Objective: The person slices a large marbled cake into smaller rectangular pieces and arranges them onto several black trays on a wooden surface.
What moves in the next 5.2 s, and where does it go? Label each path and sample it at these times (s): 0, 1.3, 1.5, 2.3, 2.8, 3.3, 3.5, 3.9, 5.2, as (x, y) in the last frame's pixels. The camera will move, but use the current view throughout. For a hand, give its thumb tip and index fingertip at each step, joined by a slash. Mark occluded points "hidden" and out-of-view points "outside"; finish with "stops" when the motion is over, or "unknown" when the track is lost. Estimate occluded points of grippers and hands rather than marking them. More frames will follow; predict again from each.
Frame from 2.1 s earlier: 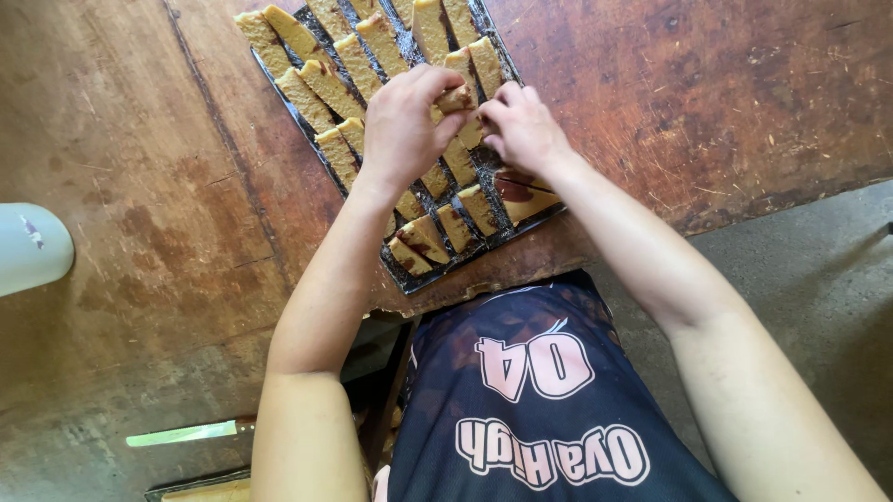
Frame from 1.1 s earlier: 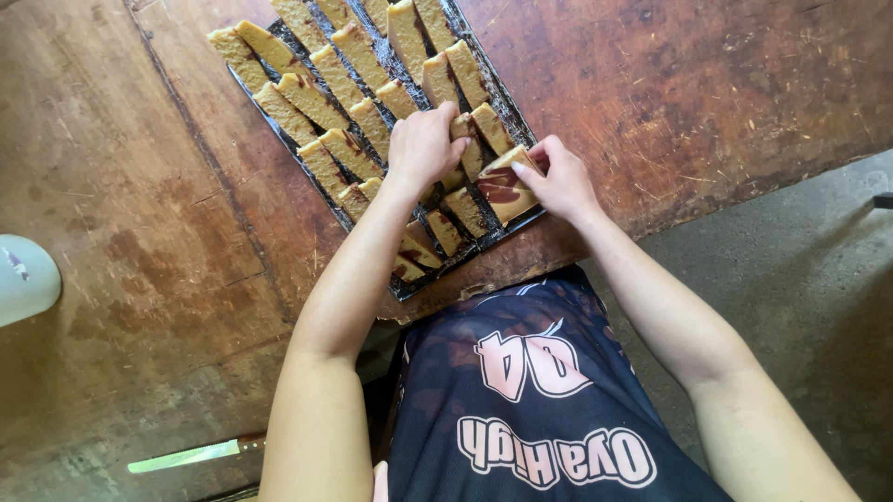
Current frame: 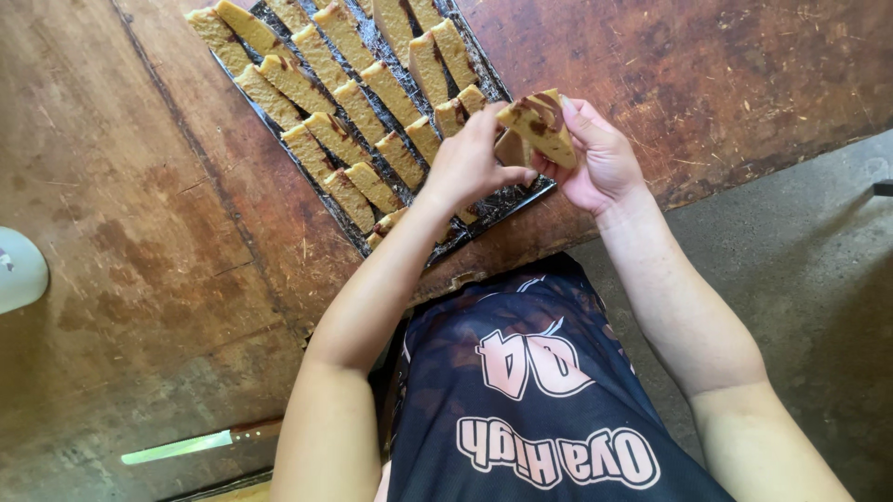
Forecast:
black tray of marbled cake slices: (366, 114) (366, 114) (366, 114) (363, 88) outside outside outside outside outside
marbled cake slice: (539, 128) (520, 163) outside stops
marbled cake slice: (511, 151) outside stops
left hand: (534, 173)/(501, 103) (485, 248)/(472, 224) (444, 286)/(441, 282) (388, 255)/(394, 256) (348, 181)/(355, 186) (294, 91)/(309, 104) (276, 64)/(291, 79) (255, 41)/(271, 59) outside
right hand: (574, 103)/(554, 99) (520, 190)/(536, 152) (537, 187)/(552, 167) (518, 186)/(511, 194) (478, 109)/(473, 122) (429, 13)/(429, 30) outside/(413, 4) outside outside

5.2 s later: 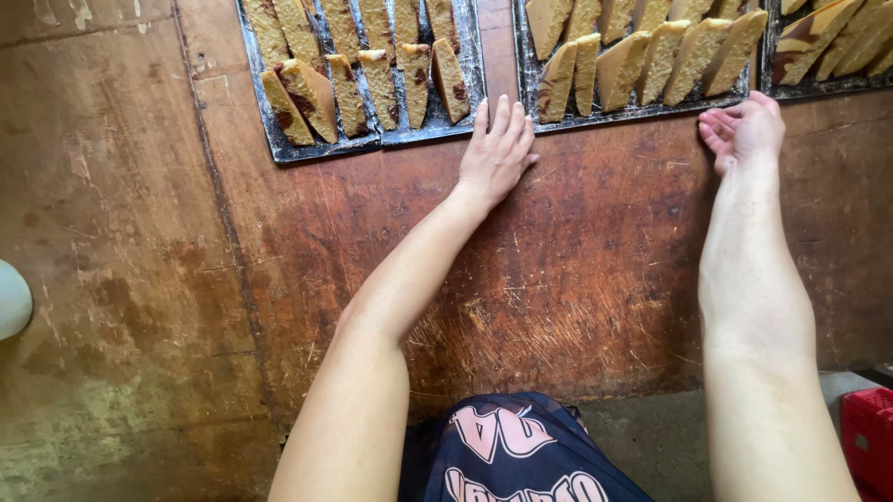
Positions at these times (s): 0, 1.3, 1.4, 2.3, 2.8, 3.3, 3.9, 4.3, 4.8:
black tray of cake slices: (639, 49) (614, 48) outside stops
black tray of cake slices: (834, 42) (834, 42) (834, 42) hidden hidden outside stops
left hand: (535, 157)/(526, 115) (520, 150)/(505, 107) (524, 153)/(508, 108) (413, 211)/(395, 176) (412, 205)/(398, 174) (419, 211)/(401, 181) (416, 223)/(405, 202) (410, 251)/(400, 234) (439, 393)/(434, 369)
right hand: (732, 113)/(750, 89) (725, 97)/(728, 75) (753, 52)/(766, 35) unknown

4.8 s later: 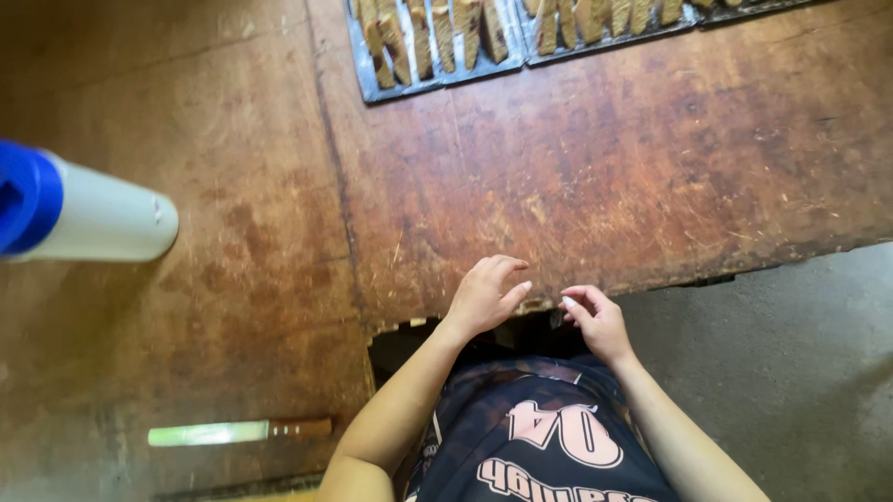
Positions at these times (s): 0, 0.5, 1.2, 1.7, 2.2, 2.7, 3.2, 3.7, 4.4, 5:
tray of whole marbled cake: hidden outside outside outside outside outside (326, 446) (538, 286) (690, 147) (690, 147)
left hand: (526, 285)/(521, 266) (410, 426)/(400, 408) outside outside outside outside outside (456, 349)/(466, 347) (515, 359)/(522, 351) (438, 432)/(444, 421)
right hand: (569, 303)/(565, 297) (529, 380)/(524, 374) (365, 452)/(367, 444) (299, 434)/(308, 423) (283, 445)/(301, 430) (282, 439)/(303, 429) (425, 422)/(425, 418) (654, 344)/(640, 352) (689, 346)/(707, 347) (614, 431)/(613, 430)

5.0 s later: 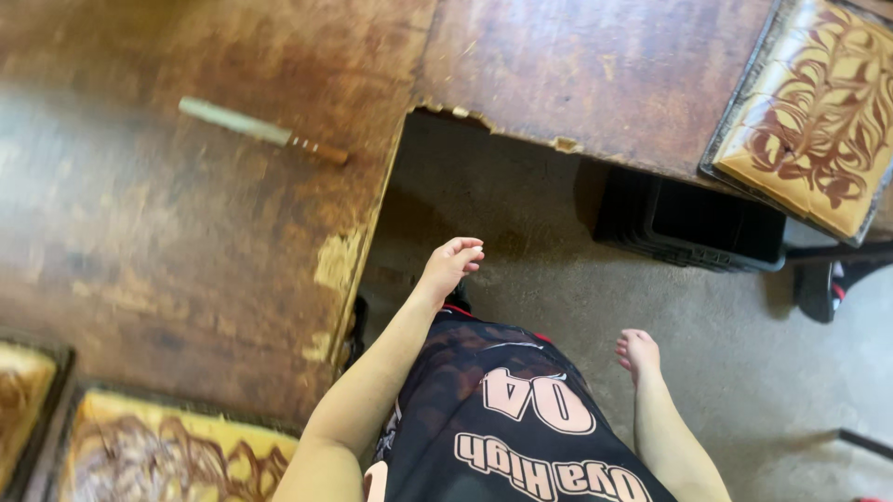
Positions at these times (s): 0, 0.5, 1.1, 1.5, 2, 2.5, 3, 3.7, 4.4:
tray of whole marbled cake: (174, 453) (174, 453) (174, 453) (174, 453) outside outside outside (465, 364) (686, 185)
left hand: (476, 249)/(482, 244) (312, 355)/(315, 346) outside outside outside outside outside (371, 386)/(385, 379) (475, 300)/(480, 290)
right hand: (621, 325)/(619, 325) (529, 342)/(529, 343) (446, 411)/(450, 411) (283, 459)/(282, 436) (262, 435)/(268, 427) (251, 443)/(266, 434) (249, 460)/(275, 458) (572, 395)/(563, 395) (540, 258)/(543, 258)

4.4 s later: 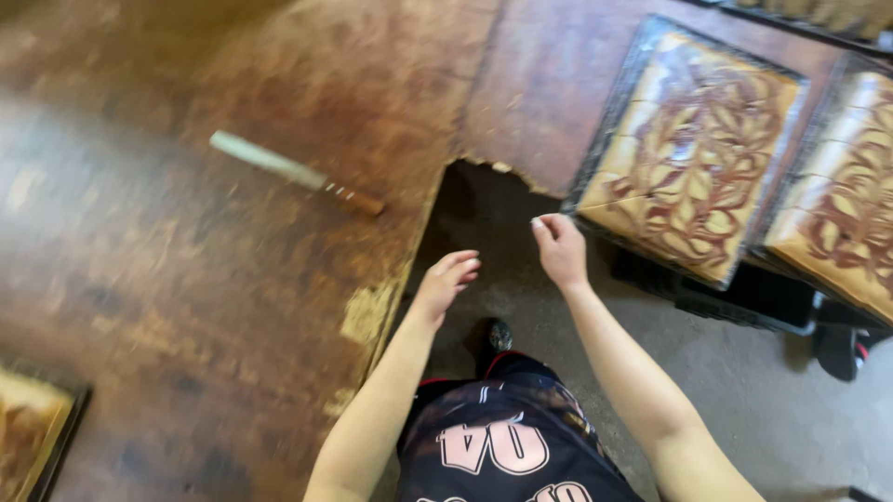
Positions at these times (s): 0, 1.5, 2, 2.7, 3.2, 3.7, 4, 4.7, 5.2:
tray of whole marbled cake: (35, 432) outside outside (253, 357) (353, 283) (351, 200) (370, 74) outside outside
left hand: (470, 263)/(476, 255) outside outside (271, 463)/(277, 455) (343, 382)/(344, 376) (336, 325)/(341, 317) (330, 247)/(334, 238) outside outside
right hand: (538, 223)/(541, 225) (53, 480)/(62, 462) (105, 429)/(113, 410) (371, 292)/(374, 281) (471, 234)/(483, 246) (466, 172)/(472, 187) (492, 107)/(500, 126) outside outside

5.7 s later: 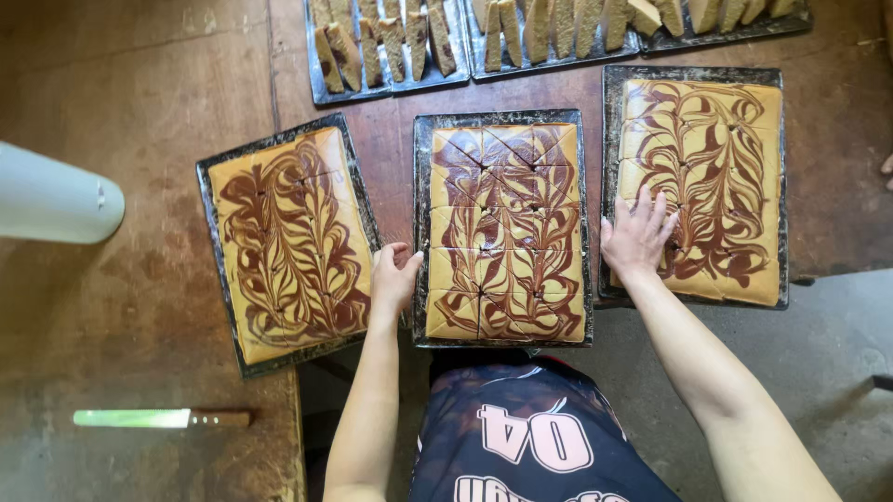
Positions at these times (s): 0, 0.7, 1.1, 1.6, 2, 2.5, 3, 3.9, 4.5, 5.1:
tray of whole marbled cake: (696, 185) (711, 175) (709, 170) (709, 164) (694, 174) (694, 174) (694, 174) (700, 163) (671, 174) (671, 174)
tray of whole marbled cake: (504, 230) (511, 233) (493, 233) (508, 220) (531, 213) (533, 219) (526, 217) (518, 200) stops
golden cake slice: (670, 17) (670, 17) (670, 17) (670, 17) (670, 17) (670, 17) (670, 17) (670, 17) outside (573, 9)
left hand: (419, 254)/(402, 246) (425, 238)/(415, 243) (412, 231)/(404, 240) (426, 223)/(419, 230) (450, 220)/(442, 228) (449, 225)/(442, 231) (445, 223)/(438, 232) (387, 282)/(387, 296) (379, 337)/(381, 345) (357, 397)/(362, 403)
right hand: (605, 223)/(621, 196) (619, 217)/(633, 193) (626, 211)/(654, 197) (635, 206)/(665, 194) (629, 270)/(631, 286) (633, 309)/(610, 334) (629, 305)/(607, 330) (786, 134)/(797, 154) (599, 41)/(602, 18) (614, 30)/(603, 27)

